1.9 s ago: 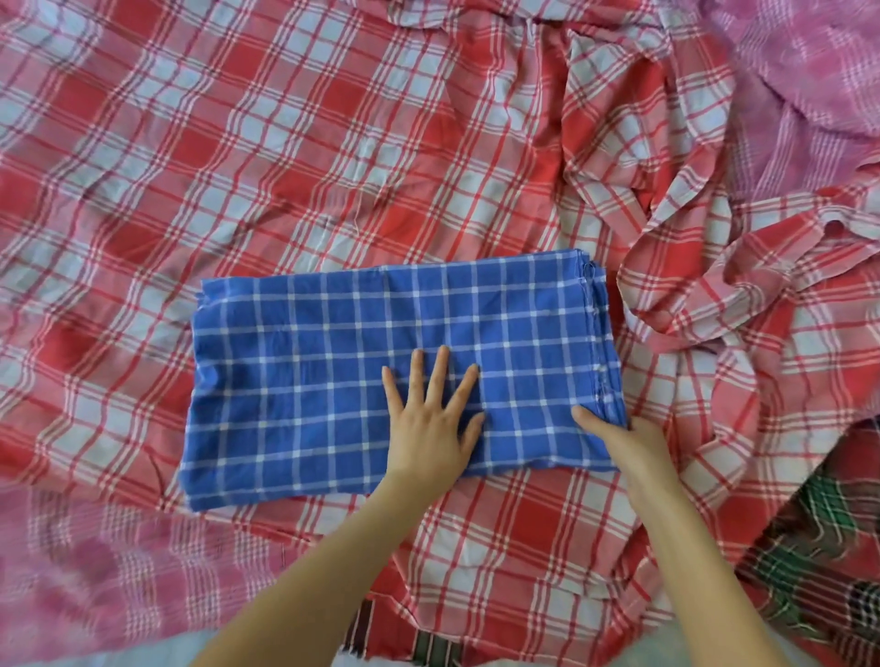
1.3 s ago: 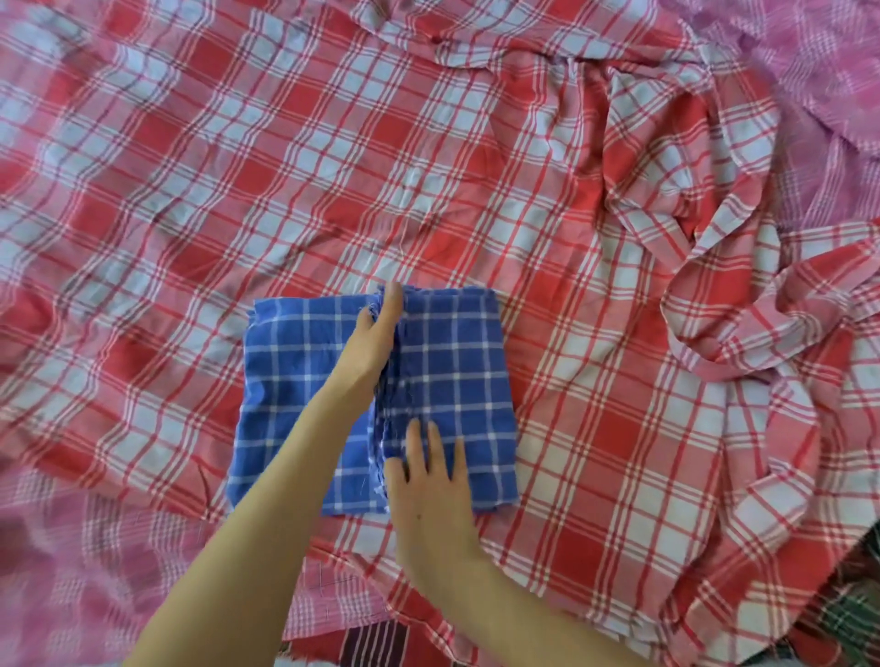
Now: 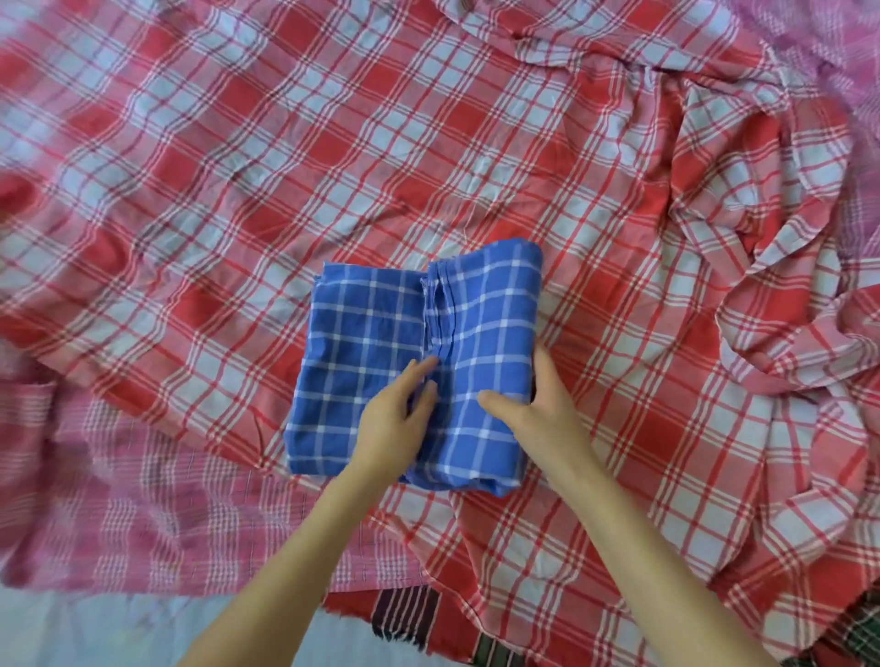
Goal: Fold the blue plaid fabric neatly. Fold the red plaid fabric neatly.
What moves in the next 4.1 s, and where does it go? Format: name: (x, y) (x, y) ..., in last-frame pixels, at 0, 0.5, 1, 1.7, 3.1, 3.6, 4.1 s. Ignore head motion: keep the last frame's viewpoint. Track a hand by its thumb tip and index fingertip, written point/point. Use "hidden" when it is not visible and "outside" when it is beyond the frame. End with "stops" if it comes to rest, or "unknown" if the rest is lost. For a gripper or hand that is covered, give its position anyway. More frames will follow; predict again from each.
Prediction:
blue plaid fabric: (419, 369) (307, 353) (297, 446) outside outside stops
red and white plaid fabric: (481, 206) (481, 206) (481, 206) (481, 206) (451, 204) (423, 209) (409, 177)
left hand: (431, 382)/(439, 360) (277, 407)/(286, 416) (286, 460)/(317, 481) (134, 633)/(118, 602) (123, 474)/(114, 492) (210, 451)/(196, 453) (171, 491)/(144, 491)
right hand: (475, 389)/(498, 331) (303, 398)/(315, 354) (348, 452)/(371, 442) (342, 580)/(349, 551) (313, 471)/(297, 477) (362, 523)/(365, 507) outside/(681, 657)

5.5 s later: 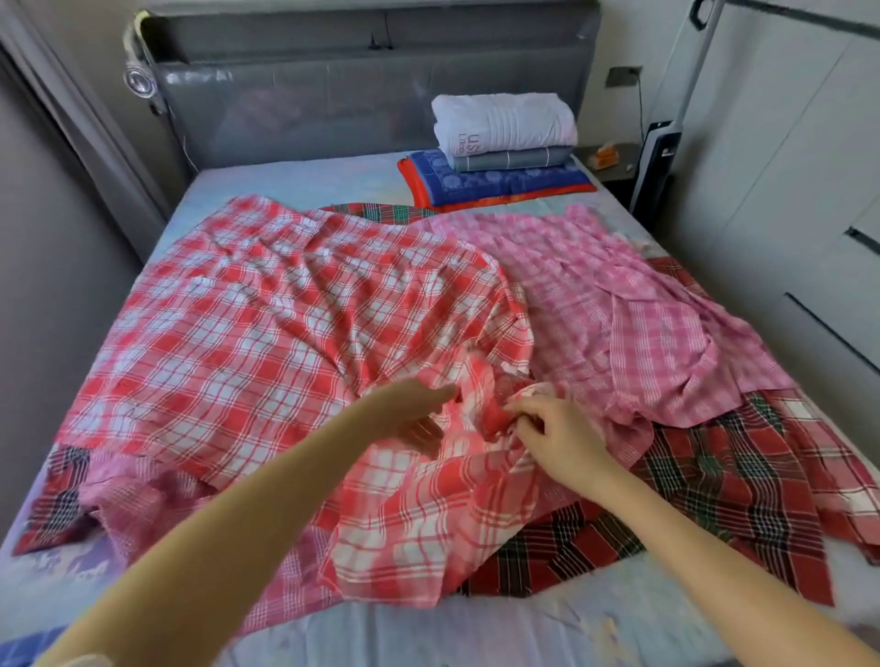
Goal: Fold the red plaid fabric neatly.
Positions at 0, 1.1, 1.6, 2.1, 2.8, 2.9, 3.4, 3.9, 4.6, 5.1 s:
red and white plaid fabric: (337, 351) (307, 353) (260, 331) (262, 341) (301, 336) (309, 338) (318, 335) (304, 311) (324, 343) (371, 299)
left hand: (458, 394)/(437, 417) (304, 372)/(302, 362) (80, 429)/(71, 421) (128, 438)/(118, 441) (176, 406)/(176, 420) (151, 410)/(149, 421) (134, 365)/(127, 370) (190, 235)/(197, 251) outside/(182, 31) outside
right hand: (519, 417)/(497, 412) (388, 313)/(404, 334) (157, 316)/(163, 335) (217, 372)/(221, 379) (267, 364)/(259, 368) (263, 368)/(256, 374) (257, 358)/(262, 366) (206, 229)/(206, 236) (191, 48)/(192, 44) (322, 3)/outside

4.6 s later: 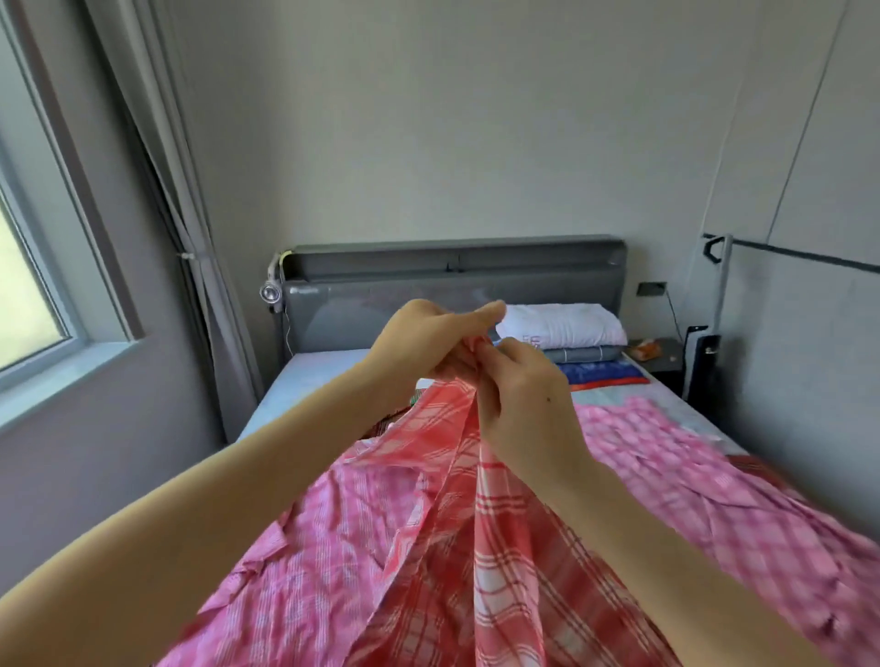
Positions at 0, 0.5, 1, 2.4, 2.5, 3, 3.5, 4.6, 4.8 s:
red and white plaid fabric: (488, 564) (590, 570) (722, 560) outside outside outside (723, 643) (661, 623) (653, 606)
left hand: (497, 317)/(482, 355) (634, 204)/(634, 215) (853, 28)/(872, 38) (688, 503)/(683, 472) (670, 508)/(671, 496) (735, 342)/(765, 331) (854, 159)/(852, 182) (671, 149)/(690, 166) (532, 211)/(534, 223)
right hand: (484, 364)/(472, 354) (627, 377)/(648, 369) (784, 369)/(754, 355) (681, 501)/(670, 478) (686, 520)/(685, 504) (733, 586)/(788, 556) (804, 535)/(810, 537) (738, 547)/(719, 568) (849, 501)/(806, 508)

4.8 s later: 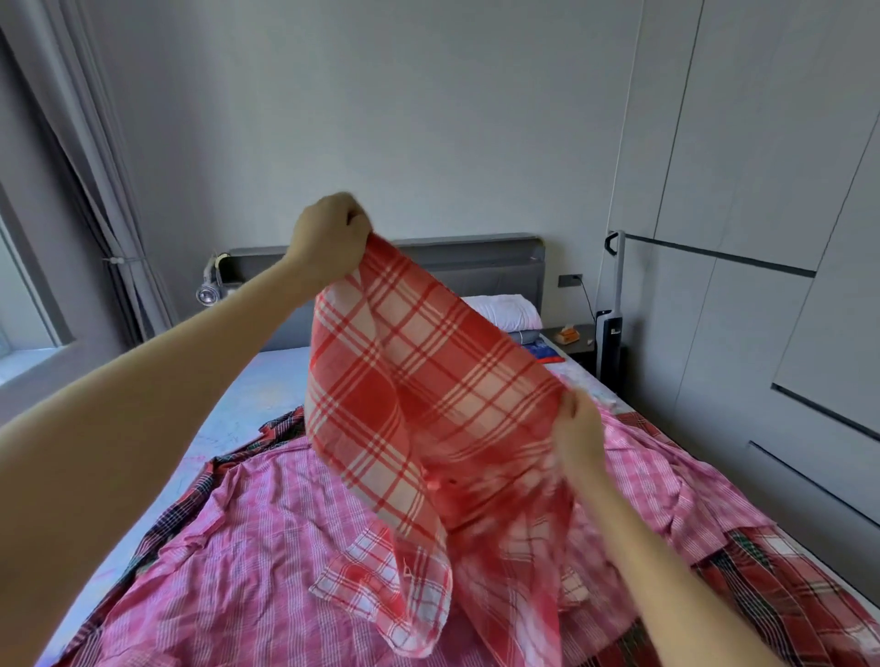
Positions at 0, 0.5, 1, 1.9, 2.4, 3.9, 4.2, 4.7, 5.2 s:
red and white plaid fabric: (447, 454) (458, 447) (495, 522) (561, 484) (478, 465) (434, 297) (442, 395) (493, 529) (579, 618)
left hand: (354, 216)/(364, 223) (276, 303)/(280, 322) (438, 392)/(411, 389) (415, 269)/(410, 275) (323, 321)/(321, 346) (277, 237)/(268, 231) (290, 422)/(280, 420) (319, 665)/(298, 656) outside
right hand: (572, 388)/(554, 397) (542, 288)/(548, 309) (592, 402)/(601, 409) (679, 457)/(683, 465) (603, 384)/(606, 377) (596, 229)/(594, 235) (597, 386)/(597, 389) (715, 571)/(699, 571) outside

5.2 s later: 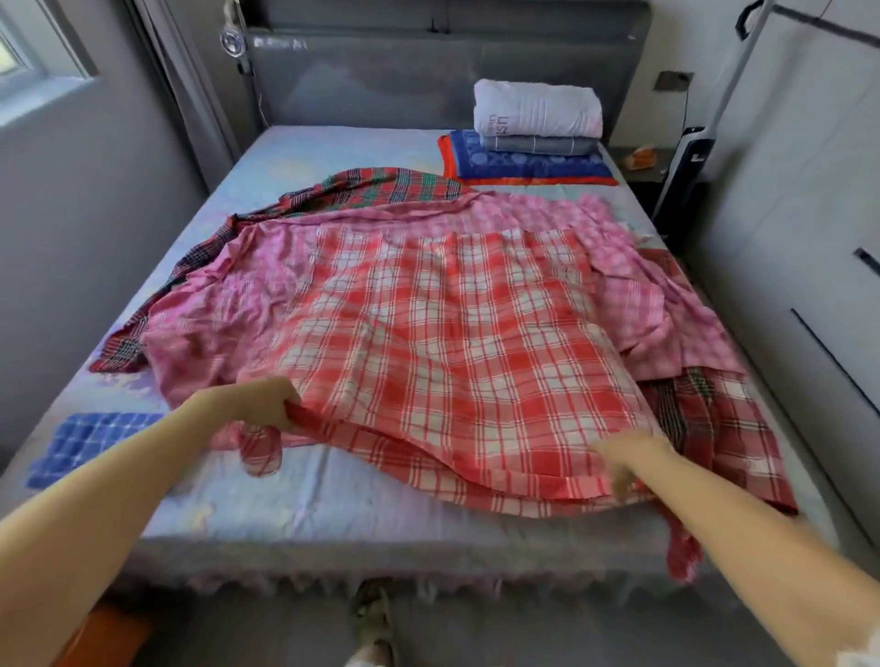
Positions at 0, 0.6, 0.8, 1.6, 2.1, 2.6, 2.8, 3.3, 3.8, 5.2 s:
red and white plaid fabric: (454, 364) (428, 314) (402, 304) (381, 239) (392, 257) (390, 256) (388, 254) (385, 258) (400, 294) (421, 293)
left hand: (302, 432)/(288, 428) (284, 345)/(291, 353) (258, 323)/(251, 324) (321, 234)/(317, 234) (331, 263)/(335, 259) (337, 256)/(336, 257) (339, 244)/(339, 251) (335, 229)/(335, 239) (306, 265)/(301, 271) (378, 271)/(372, 267)
right hand: (612, 507)/(593, 448) (348, 363)/(353, 358) (388, 352)/(386, 346) (320, 241)/(325, 229) (349, 269)/(342, 262) (323, 269)/(317, 277) (331, 262)/(322, 260) (338, 234)/(345, 235) (371, 271)/(375, 273) (384, 285)/(384, 292)

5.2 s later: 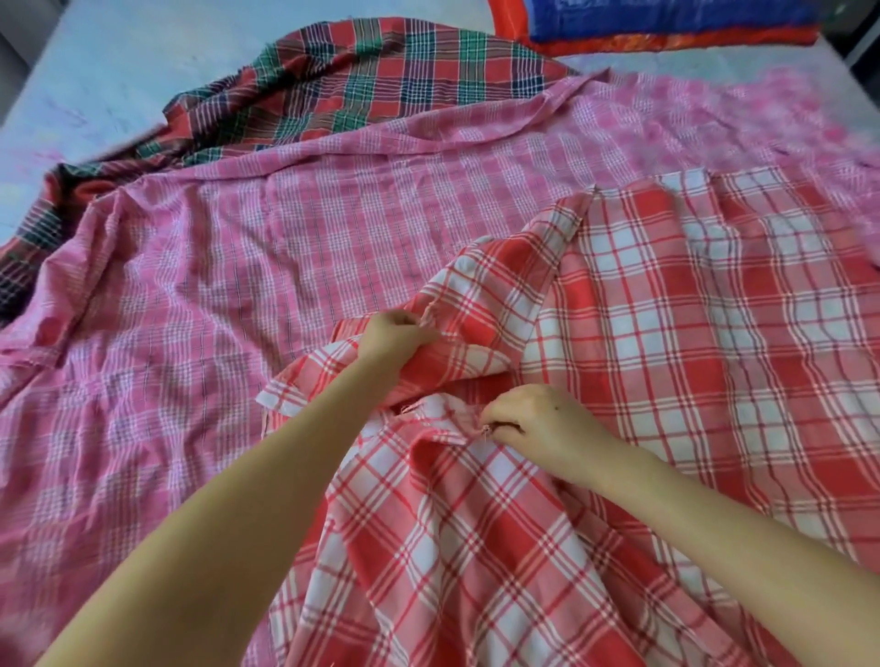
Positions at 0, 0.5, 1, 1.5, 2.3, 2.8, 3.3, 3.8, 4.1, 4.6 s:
red and white plaid fabric: (591, 440) (659, 474) (621, 464) (579, 434) (599, 473) (616, 501) (661, 550) outside hidden hidden
left hand: (440, 337)/(427, 331) (473, 330)/(460, 350) (460, 338)/(509, 344) (312, 327)/(318, 341) (383, 497)/(432, 488) (362, 432)/(360, 465) (351, 414)/(330, 414) (629, 654)/(570, 608) unknown
right hand: (490, 431)/(483, 431) (490, 362)/(462, 353) (467, 342)/(464, 311) (452, 418)/(470, 405) (519, 459)/(542, 446) (483, 480)/(514, 468) (467, 481)/(499, 481) (547, 540)/(512, 500) unknown

